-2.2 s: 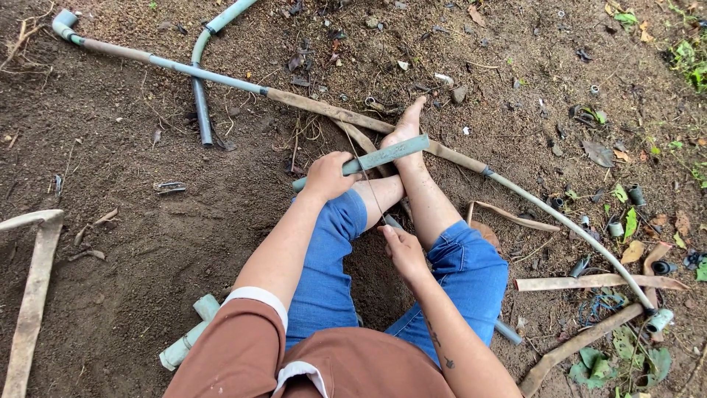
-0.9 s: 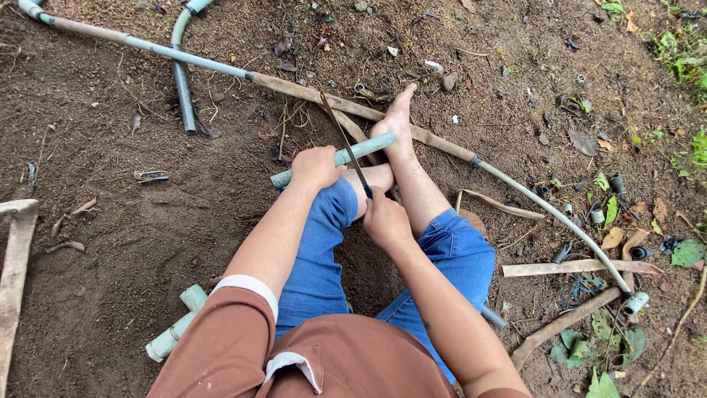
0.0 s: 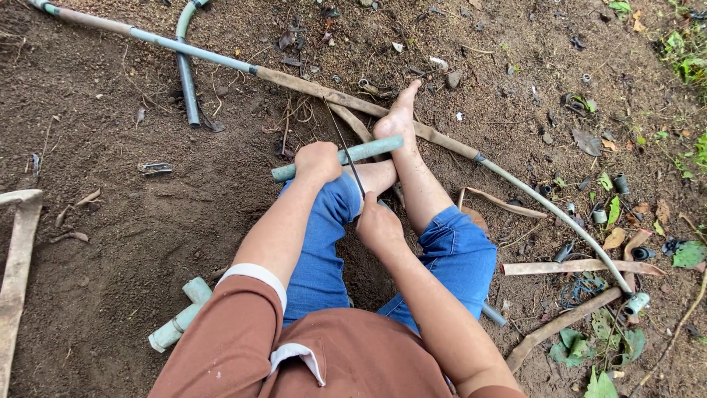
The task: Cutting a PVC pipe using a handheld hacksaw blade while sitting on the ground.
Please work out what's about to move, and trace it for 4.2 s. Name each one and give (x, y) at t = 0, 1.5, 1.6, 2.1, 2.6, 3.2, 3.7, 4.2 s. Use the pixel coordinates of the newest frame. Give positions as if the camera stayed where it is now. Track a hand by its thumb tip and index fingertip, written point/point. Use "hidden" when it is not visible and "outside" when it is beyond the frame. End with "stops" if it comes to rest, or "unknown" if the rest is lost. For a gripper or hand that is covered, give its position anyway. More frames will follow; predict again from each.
hacksaw blade: (346, 151) (360, 178) (358, 173) (356, 169) (356, 178) (351, 149) (344, 143) (353, 167)
right hand: (368, 214)/(371, 206) (386, 231)/(370, 239) (384, 229)/(366, 242) (383, 220)/(370, 240) (378, 224)/(370, 247) (368, 195)/(360, 218) (363, 186)/(355, 208) (371, 206)/(365, 230)

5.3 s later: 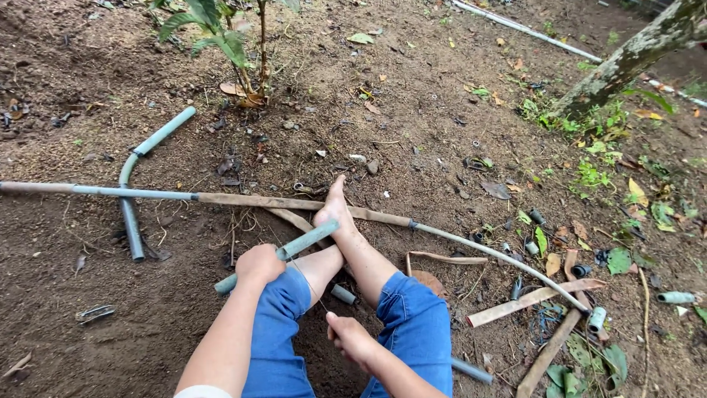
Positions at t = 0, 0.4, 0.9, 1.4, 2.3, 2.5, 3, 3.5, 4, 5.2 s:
short pale green PVC pipe: (277, 255) (285, 258) (285, 257) (283, 258) (292, 257) stops
hacksaw blade: (306, 281) (287, 251) (282, 243) (297, 267) (290, 243) (301, 263) (294, 255) (302, 269) stops
right hand: (332, 314)/(332, 340) (316, 289)/(317, 313) (310, 279)/(310, 301) (325, 302)/(327, 327) (311, 280)/(313, 305) (325, 296)/(328, 323) (322, 294)/(323, 320) (333, 306)/(336, 332) stops

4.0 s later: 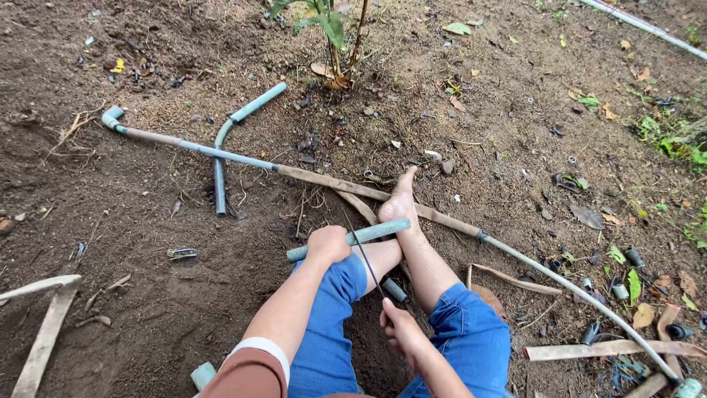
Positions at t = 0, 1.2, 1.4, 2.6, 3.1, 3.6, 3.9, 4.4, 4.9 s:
hacksaw blade: (362, 253) (365, 253) (350, 223) (358, 249) (357, 247) (356, 252) (351, 231) (353, 233) (352, 237)
right hand: (389, 301)/(386, 329) (389, 302)/(385, 327) (368, 263)/(365, 286) (381, 289)/(378, 315) (380, 287)/(376, 313) (379, 293)/(377, 320) (366, 270)/(364, 295) (369, 269)/(366, 296) (371, 274)/(368, 300)

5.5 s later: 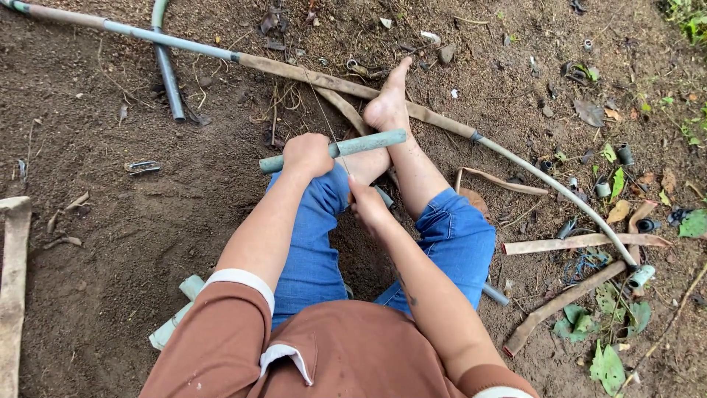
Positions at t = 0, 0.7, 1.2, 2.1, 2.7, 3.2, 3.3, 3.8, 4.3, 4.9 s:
hacksaw blade: (328, 127) (347, 170) (347, 166) (333, 130) (328, 125) (334, 139) (336, 145) (342, 155) (337, 143) (341, 147)
right hand: (354, 179)/(351, 204) (367, 211)/(364, 237) (370, 211)/(367, 236) (359, 186)/(355, 196) (351, 199)/(359, 166) (367, 218)/(358, 176) (371, 226)/(362, 184) (377, 233)/(370, 193) (373, 221)/(362, 183) (375, 219)/(366, 183)

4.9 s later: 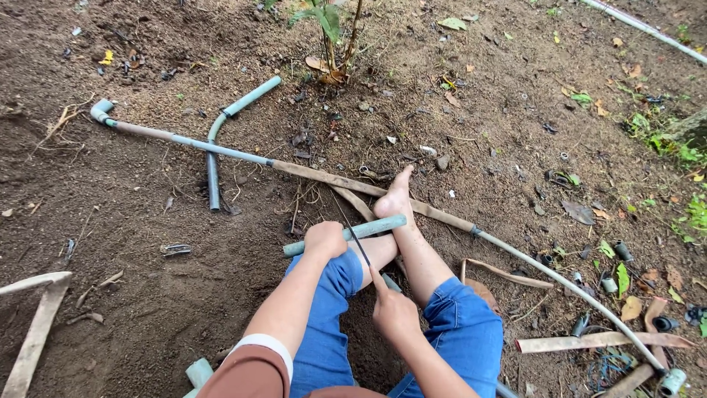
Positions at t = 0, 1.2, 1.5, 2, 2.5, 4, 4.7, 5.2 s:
hacksaw blade: (351, 230) (339, 205) (349, 225) (353, 235) stops
right hand: (382, 296)/(373, 262) (355, 267)/(360, 240) (381, 293)/(374, 260) (388, 303)/(379, 270) (382, 298)/(375, 270) (377, 295)/(369, 266) (380, 296)/(374, 269) (385, 300)/(376, 270)

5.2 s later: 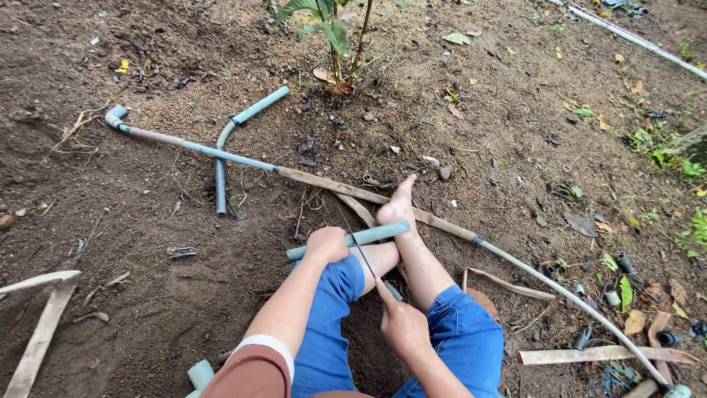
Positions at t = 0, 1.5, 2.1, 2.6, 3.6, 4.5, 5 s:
hacksaw blade: (357, 243) (352, 234) (349, 229) (346, 224) (342, 220) (345, 229) (351, 235)
right hand: (389, 311)/(381, 280) (377, 293)/(371, 270) (363, 281)/(368, 266) (363, 282)/(366, 259) (368, 282)/(364, 259) (367, 284)/(366, 266) (363, 285)/(362, 263)

